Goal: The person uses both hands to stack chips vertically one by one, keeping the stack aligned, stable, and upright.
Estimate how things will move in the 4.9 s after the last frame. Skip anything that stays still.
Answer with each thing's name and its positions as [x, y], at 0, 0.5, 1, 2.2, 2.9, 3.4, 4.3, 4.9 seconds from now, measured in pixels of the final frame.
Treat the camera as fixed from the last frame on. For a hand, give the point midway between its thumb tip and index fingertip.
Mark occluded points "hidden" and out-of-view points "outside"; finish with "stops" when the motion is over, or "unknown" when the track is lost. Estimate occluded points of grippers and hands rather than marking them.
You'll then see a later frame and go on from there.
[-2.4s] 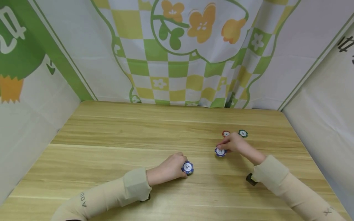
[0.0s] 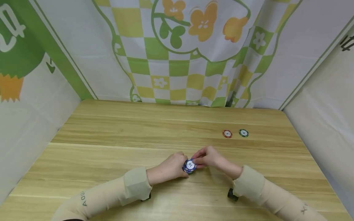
right hand: [188, 159] [187, 160] [186, 161] [198, 147] [216, 136] [226, 131] [234, 131] [233, 136]

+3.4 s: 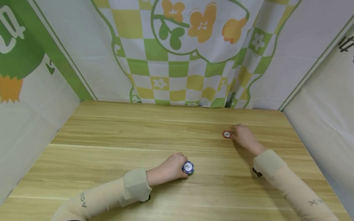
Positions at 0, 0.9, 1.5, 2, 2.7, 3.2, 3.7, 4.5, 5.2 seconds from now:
green poker chip: [242, 133] [241, 133] [241, 137] [240, 145] [229, 151] [221, 154] [215, 153] [204, 154] [197, 158]
right hand: [225, 131] [233, 132] [233, 136] [232, 141] [222, 146] [215, 148] [211, 148] [201, 149] [194, 153]

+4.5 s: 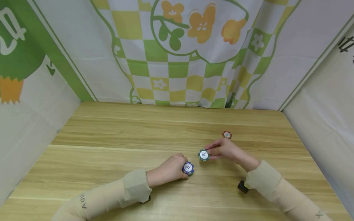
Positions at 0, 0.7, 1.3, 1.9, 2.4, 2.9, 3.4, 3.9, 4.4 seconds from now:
green poker chip: [204, 155] [197, 158] [192, 163] [190, 166] [189, 167] stops
right hand: [201, 150] [194, 153] [190, 158] [189, 160] [188, 161] [187, 161] [192, 153] [201, 147] [208, 140]

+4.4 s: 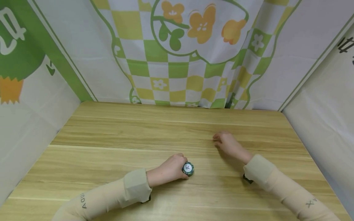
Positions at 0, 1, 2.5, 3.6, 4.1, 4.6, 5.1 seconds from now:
red poker chip: [226, 135] [226, 136] [229, 144] [215, 152] [208, 156] [201, 159] [195, 162]
right hand: [208, 140] [218, 135] [221, 139] [210, 147] [204, 150] [198, 153] [192, 157]

